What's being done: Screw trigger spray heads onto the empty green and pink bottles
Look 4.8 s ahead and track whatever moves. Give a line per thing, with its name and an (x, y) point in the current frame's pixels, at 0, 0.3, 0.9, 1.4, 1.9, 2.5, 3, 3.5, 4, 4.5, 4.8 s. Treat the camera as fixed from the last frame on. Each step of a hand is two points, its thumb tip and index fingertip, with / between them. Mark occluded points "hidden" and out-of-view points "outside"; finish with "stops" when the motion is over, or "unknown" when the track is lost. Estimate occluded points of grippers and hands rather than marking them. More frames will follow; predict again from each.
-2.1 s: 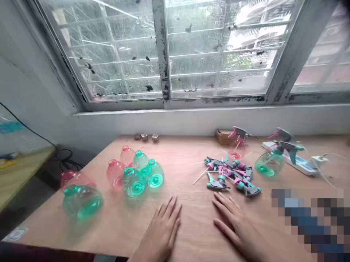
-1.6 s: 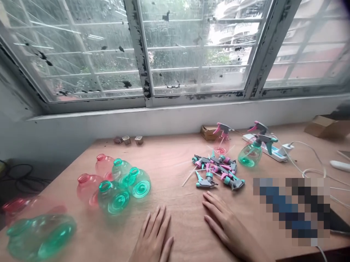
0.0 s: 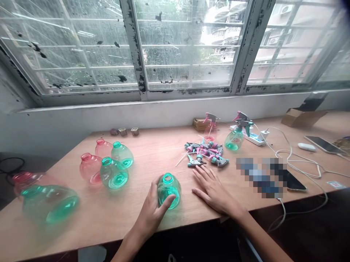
green ribbed plastic bottle: (169, 191) (170, 191) (178, 191) (178, 188) (181, 189) (178, 188) (182, 189) (181, 191) stops
teal and grey trigger spray head: (196, 162) (196, 162) (202, 189) (257, 174) (229, 176) (211, 184) (215, 183) stops
left hand: (172, 192)/(164, 177) (172, 193)/(161, 174) (181, 210)/(167, 178) (173, 200)/(170, 178) (174, 203)/(174, 180) (169, 192)/(159, 173) (175, 202)/(167, 176) (178, 207)/(163, 175) (177, 206)/(161, 175) (179, 210)/(163, 176) (176, 208)/(165, 178)
right hand: (194, 190)/(192, 172) (190, 184)/(188, 167) (195, 197)/(191, 180) (282, 162)/(255, 170) (236, 165)/(217, 170) (196, 191)/(197, 185) (201, 187)/(204, 186) (200, 190)/(201, 189) (200, 187)/(201, 187) (201, 188)/(200, 188) (201, 190)/(200, 188)

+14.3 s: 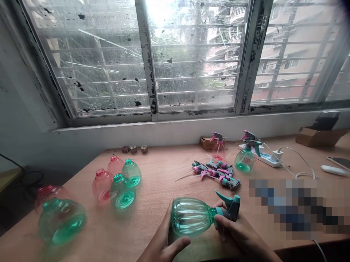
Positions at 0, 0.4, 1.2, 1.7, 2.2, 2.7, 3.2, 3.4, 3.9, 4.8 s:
left hand: (187, 239)/(174, 199) (188, 239)/(173, 197) (183, 238)/(179, 204) (180, 234)/(180, 203) (180, 231)/(179, 202) (180, 234)/(175, 201) (182, 241)/(174, 199) (182, 239)/(175, 200) (183, 244)/(173, 200) (182, 244)/(179, 204)

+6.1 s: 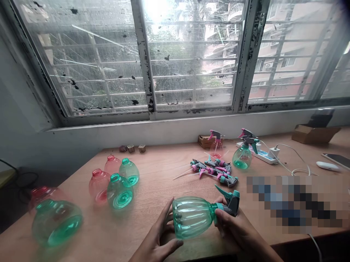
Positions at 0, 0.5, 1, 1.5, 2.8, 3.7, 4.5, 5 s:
left hand: (180, 242)/(173, 199) (181, 240)/(173, 199) (180, 241)/(173, 199) (180, 240)/(174, 200) (185, 252)/(174, 200) (183, 244)/(175, 200) (182, 250)/(172, 200) (182, 250)/(171, 198)

